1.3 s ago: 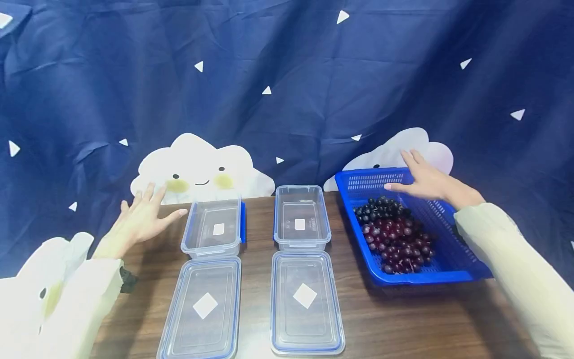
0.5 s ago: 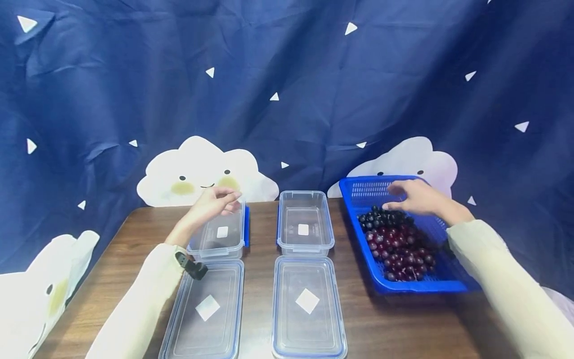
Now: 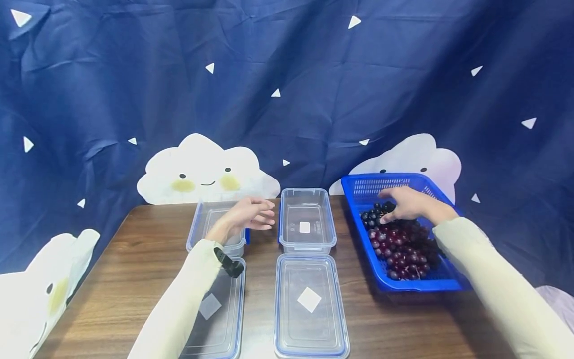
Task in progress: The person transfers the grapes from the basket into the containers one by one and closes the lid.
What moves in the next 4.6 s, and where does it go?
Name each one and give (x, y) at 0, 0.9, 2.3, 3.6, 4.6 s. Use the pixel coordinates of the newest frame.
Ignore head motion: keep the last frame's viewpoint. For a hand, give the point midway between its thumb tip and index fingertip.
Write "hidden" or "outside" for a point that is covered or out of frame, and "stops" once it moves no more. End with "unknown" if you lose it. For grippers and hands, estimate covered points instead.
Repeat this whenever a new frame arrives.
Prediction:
larger bunch of black grapes: (387, 210) (379, 209) (372, 206) (392, 176) (361, 170)
left hand: (278, 207) (290, 213) stops
right hand: (384, 208) (378, 214) (375, 208) (397, 170) (366, 162)

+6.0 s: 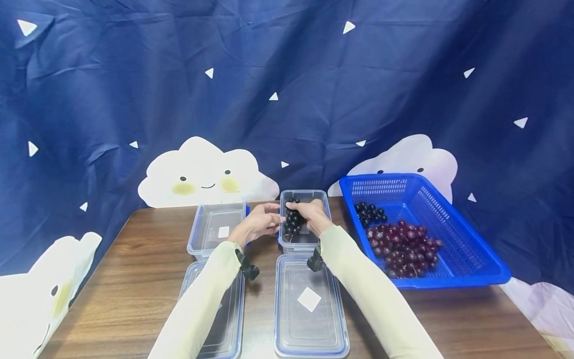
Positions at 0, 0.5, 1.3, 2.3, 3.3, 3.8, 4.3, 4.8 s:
bunch of red grapes: (396, 236) (396, 236) (396, 236) (396, 236) (381, 236) (376, 232) (376, 225) (381, 222)
right hand: (303, 204) (299, 215) (301, 214) (370, 208) (382, 242) (382, 235) (381, 230) (384, 223)

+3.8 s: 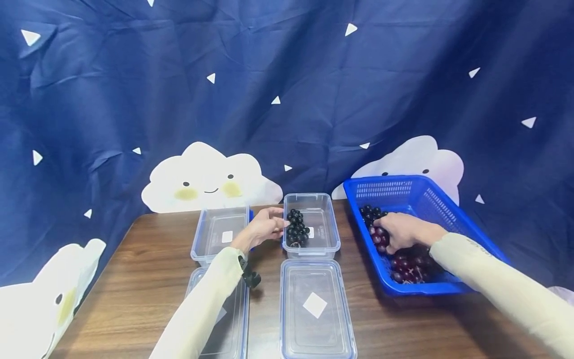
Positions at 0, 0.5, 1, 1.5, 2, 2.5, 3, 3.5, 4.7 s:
bunch of red grapes: (382, 237) (383, 231) (387, 227) (399, 213) (399, 193) (392, 187) (377, 182) (340, 189) (317, 220)
right hand: (387, 238) (387, 233) (390, 226) (397, 206) (405, 185) (401, 176) (381, 170) (345, 174) (320, 209)

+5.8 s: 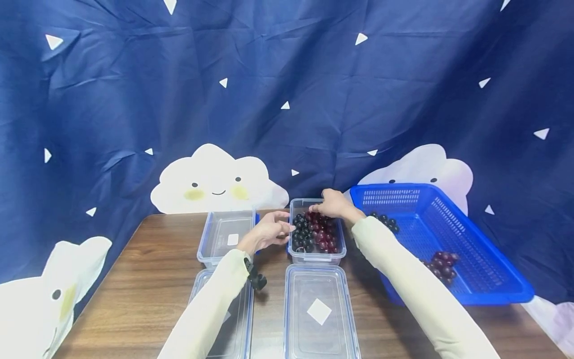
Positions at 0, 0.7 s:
right hand: (323, 204) (348, 187)

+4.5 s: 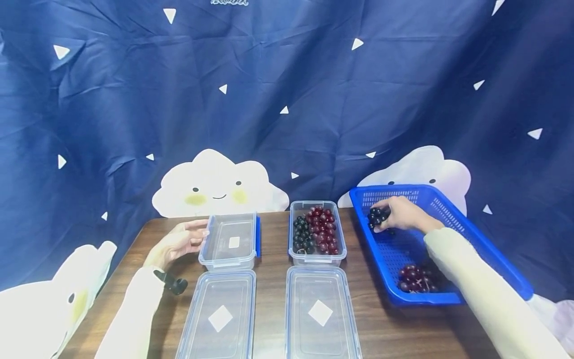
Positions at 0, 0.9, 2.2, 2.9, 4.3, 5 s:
smaller bunch of black grapes: (378, 216) (365, 189) (244, 202) (221, 232) (224, 239) (224, 239)
right hand: (378, 220) (370, 184) (248, 195) (224, 226) (235, 219) (303, 188)

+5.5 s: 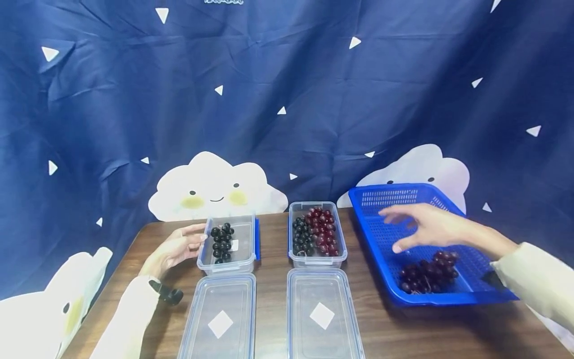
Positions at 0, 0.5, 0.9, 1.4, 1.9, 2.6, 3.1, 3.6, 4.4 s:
bunch of red grapes: (428, 274) (428, 274) (417, 277) (414, 278) (413, 278) (413, 275) (415, 241) (392, 211) (305, 196)
right hand: (390, 231) (417, 271) (421, 280) (421, 282) (422, 276) (421, 278) (412, 238) (395, 205) (305, 188)

